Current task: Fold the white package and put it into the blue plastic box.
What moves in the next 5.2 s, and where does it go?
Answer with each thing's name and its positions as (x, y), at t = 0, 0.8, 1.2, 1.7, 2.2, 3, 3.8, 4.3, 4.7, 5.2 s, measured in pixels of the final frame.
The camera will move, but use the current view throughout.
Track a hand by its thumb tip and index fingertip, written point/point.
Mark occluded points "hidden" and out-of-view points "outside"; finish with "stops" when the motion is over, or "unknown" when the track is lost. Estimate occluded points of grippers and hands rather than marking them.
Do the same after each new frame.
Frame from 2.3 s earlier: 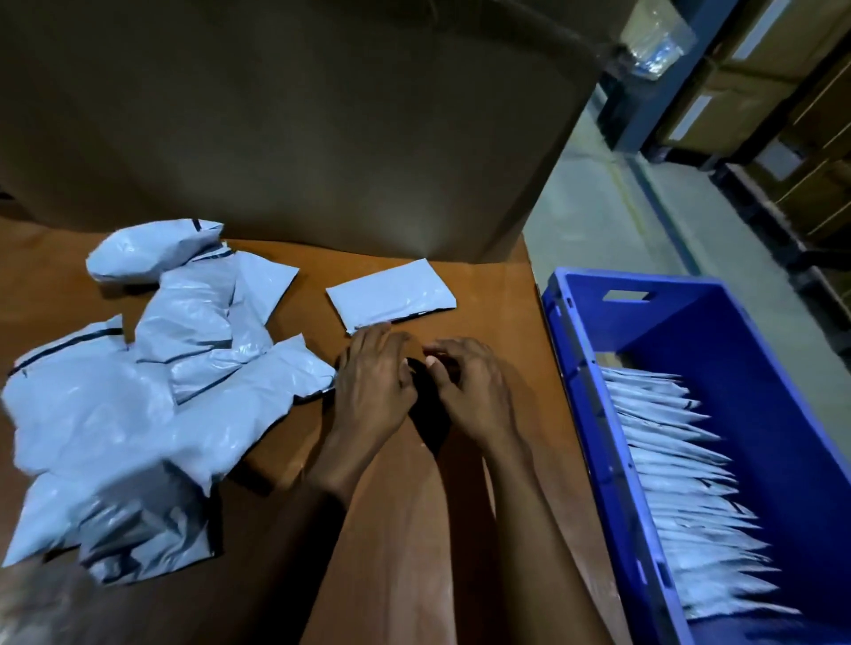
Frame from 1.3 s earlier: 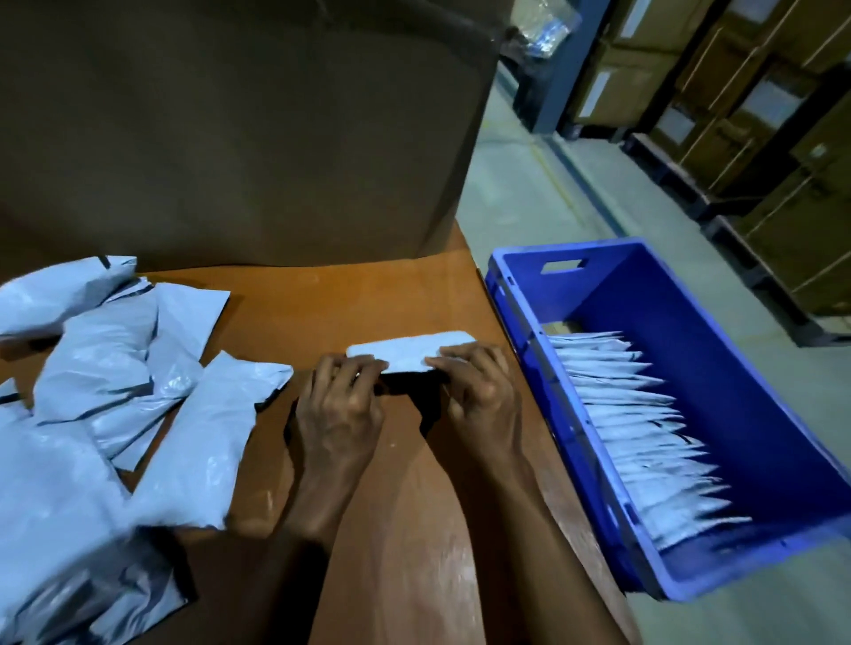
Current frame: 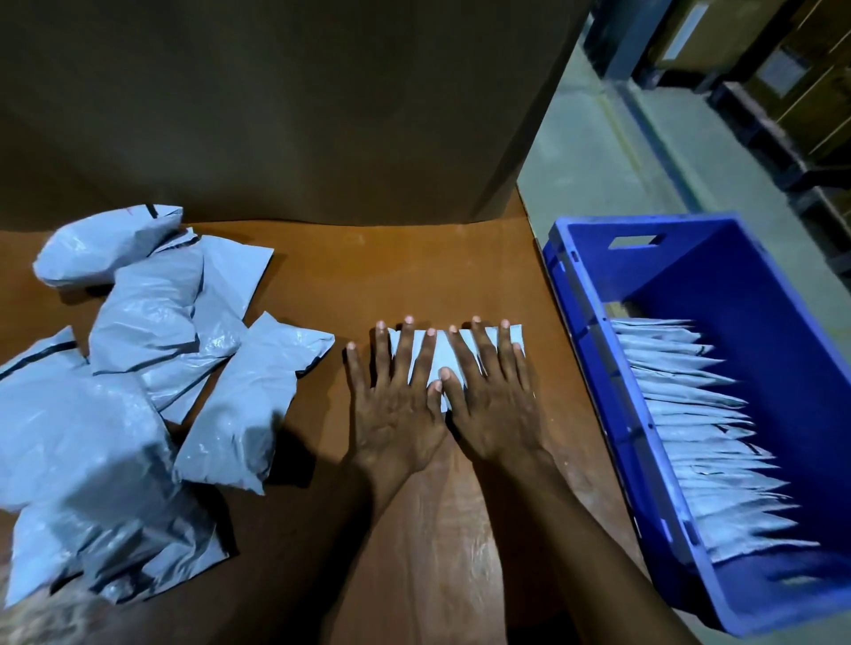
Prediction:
small white plastic mailer package: (452, 366) (457, 373) (455, 380) (461, 407) (462, 401) (462, 408) (466, 405) (456, 407) stops
left hand: (433, 380)/(422, 331) (429, 420)/(427, 390) (419, 390)/(425, 376) (428, 390)/(430, 367) (448, 419)/(431, 370) (416, 455)/(445, 408) (418, 417)/(408, 374) (417, 419)/(398, 369) (418, 418)/(402, 367) (425, 440)/(432, 404)
right hand: (453, 373)/(462, 327) (469, 418)/(484, 397) (517, 380)/(502, 372) (486, 385)/(482, 371) (486, 428)/(484, 398) (487, 426)/(482, 422) (448, 410)/(434, 383) (456, 406)/(467, 368) (503, 420)/(506, 376) (509, 445)/(499, 413)

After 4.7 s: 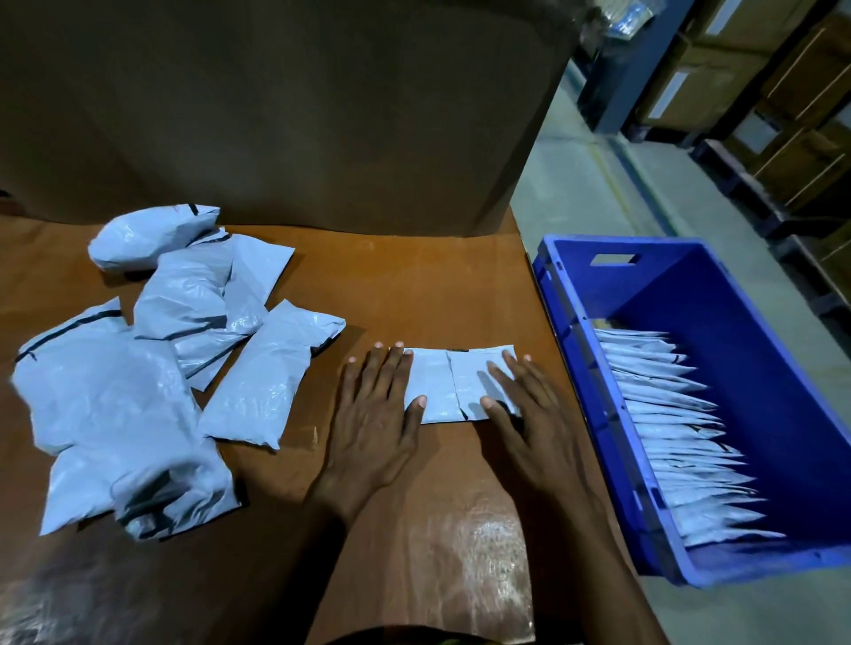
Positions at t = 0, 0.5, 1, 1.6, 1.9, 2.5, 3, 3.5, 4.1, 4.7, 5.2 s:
small white plastic mailer package: (452, 384) (450, 382) (454, 388) (444, 385) (442, 390) (444, 391) (513, 354) (682, 276) (608, 325) stops
left hand: (417, 394)/(405, 350) (422, 414)/(430, 383) (414, 352)/(407, 341) (439, 388)/(436, 345) (424, 406)/(418, 356) (429, 442)/(437, 416) (467, 344)/(468, 328) (625, 273)/(645, 259) (575, 331)/(573, 315) (574, 340)/(587, 327) (613, 326)/(628, 302)
right hand: (493, 395)/(496, 361) (498, 423)/(489, 392) (495, 357)/(491, 346) (458, 385)/(455, 349) (451, 399)/(470, 352) (477, 431)/(477, 425) (557, 348)/(543, 331) (723, 286)/(708, 261) (638, 330)/(630, 321) (633, 325)/(621, 334) (676, 314)/(655, 318)

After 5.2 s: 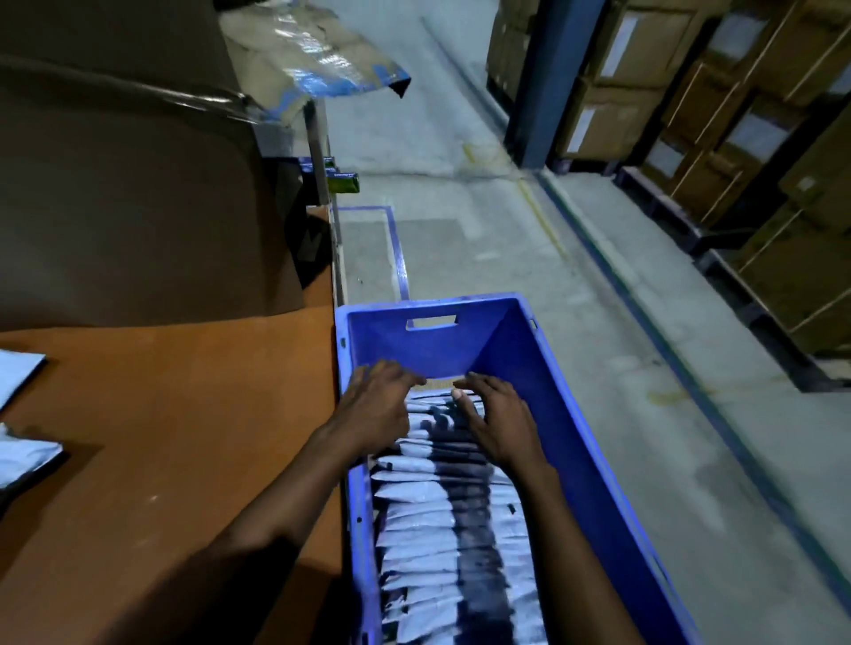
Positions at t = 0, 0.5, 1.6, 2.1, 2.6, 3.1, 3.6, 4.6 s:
long white plastic mailer package: (16, 463) (16, 463) (151, 477) (162, 474) (172, 487) (172, 484) stops
left hand: (398, 407)/(421, 376) (104, 525)/(125, 478) outside/(16, 535) (43, 509)/(49, 455) (79, 492)/(64, 439) (77, 510)/(61, 454) (65, 509)/(54, 455) (59, 511)/(86, 478)
right hand: (456, 390)/(456, 389) (213, 485)/(212, 468) (108, 523)/(124, 513) (67, 497)/(94, 450) (104, 484)/(122, 438) (97, 503)/(107, 447) (110, 503)/(123, 468) (154, 505)/(145, 490)

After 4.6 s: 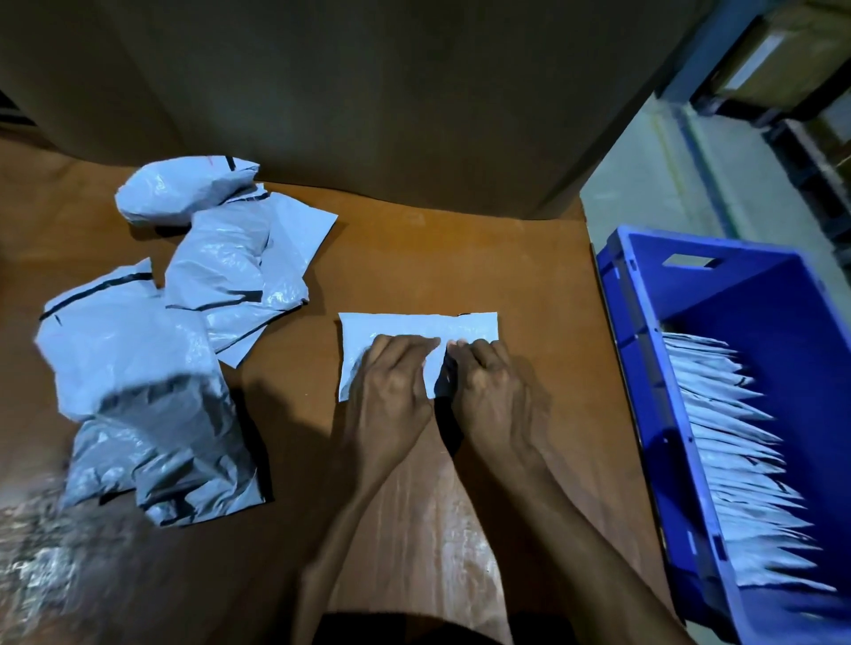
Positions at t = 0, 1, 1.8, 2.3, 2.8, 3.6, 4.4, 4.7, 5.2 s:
long white plastic mailer package: (419, 355) (412, 341) (414, 346) (408, 354) (405, 351) (409, 352) (416, 355) (428, 347) (442, 374)
left hand: (411, 364)/(429, 340) (417, 353)/(413, 306) (399, 299)/(390, 308) (394, 299)/(386, 313) (337, 312)/(327, 286) (403, 339)/(400, 288) (352, 398)/(343, 344) (340, 385)/(363, 342) (371, 350)/(348, 335)
right hand: (462, 377)/(458, 362) (434, 350)/(432, 309) (432, 301)/(442, 315) (436, 299)/(442, 318) (375, 306)/(376, 293) (435, 354)/(439, 312) (457, 403)/(476, 389) (492, 383)/(497, 385) (508, 338)/(513, 337)

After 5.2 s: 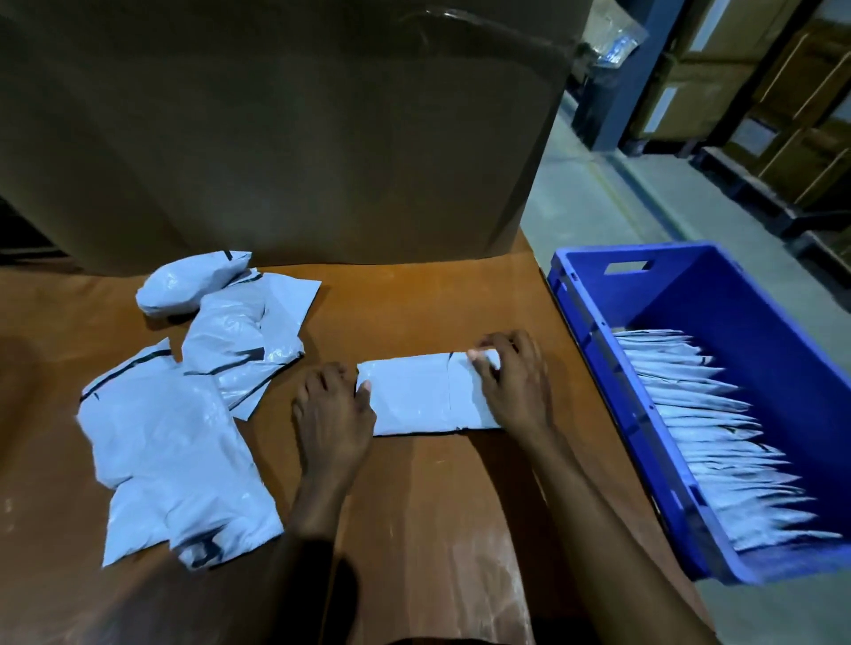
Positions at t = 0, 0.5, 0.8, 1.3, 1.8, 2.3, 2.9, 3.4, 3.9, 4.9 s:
left hand: (363, 383)/(342, 375) (404, 431)/(412, 407) (392, 437)/(409, 408) (386, 457)/(402, 430) (375, 462)/(394, 426) (427, 401)/(409, 367) (429, 398)/(412, 373) (392, 457)/(400, 428) (394, 467)/(403, 430) (424, 402)/(401, 367)
right hand: (477, 351)/(482, 351) (457, 402)/(451, 389) (433, 405)/(433, 406) (388, 397)/(372, 379) (378, 402)/(367, 375) (444, 371)/(434, 356) (440, 379)/(426, 356) (452, 400)/(445, 388) (380, 400)/(357, 398) (434, 377)/(418, 358)

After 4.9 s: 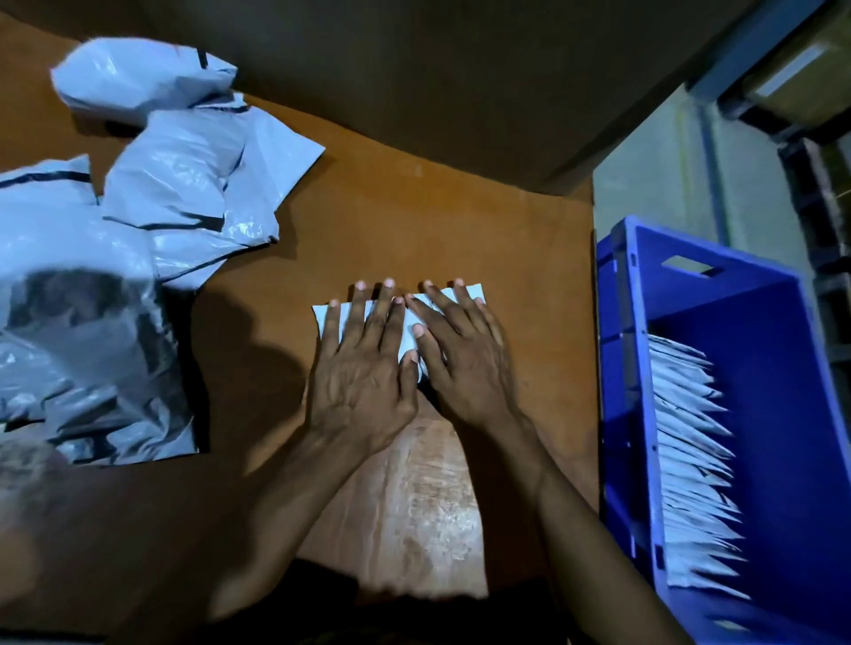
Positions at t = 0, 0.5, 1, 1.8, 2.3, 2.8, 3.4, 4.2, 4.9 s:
long white plastic mailer package: (403, 338) (404, 337) (414, 297) (419, 335) (418, 340) (415, 337) (414, 335) (557, 344) (736, 319)
left hand: (406, 351)/(392, 298) (414, 350)/(400, 301) (377, 298)/(368, 281) (370, 381)/(395, 346) (312, 386)/(359, 362) (406, 343)/(407, 287) (413, 340)/(415, 286) (481, 358)/(506, 334) (695, 310)/(704, 298)
right hand: (427, 326)/(417, 294) (417, 331)/(421, 284) (465, 291)/(466, 266) (451, 363)/(449, 355) (370, 319)/(362, 311) (424, 334)/(434, 291) (427, 331)/(441, 283) (620, 383)/(625, 357) (768, 352)/(771, 327)

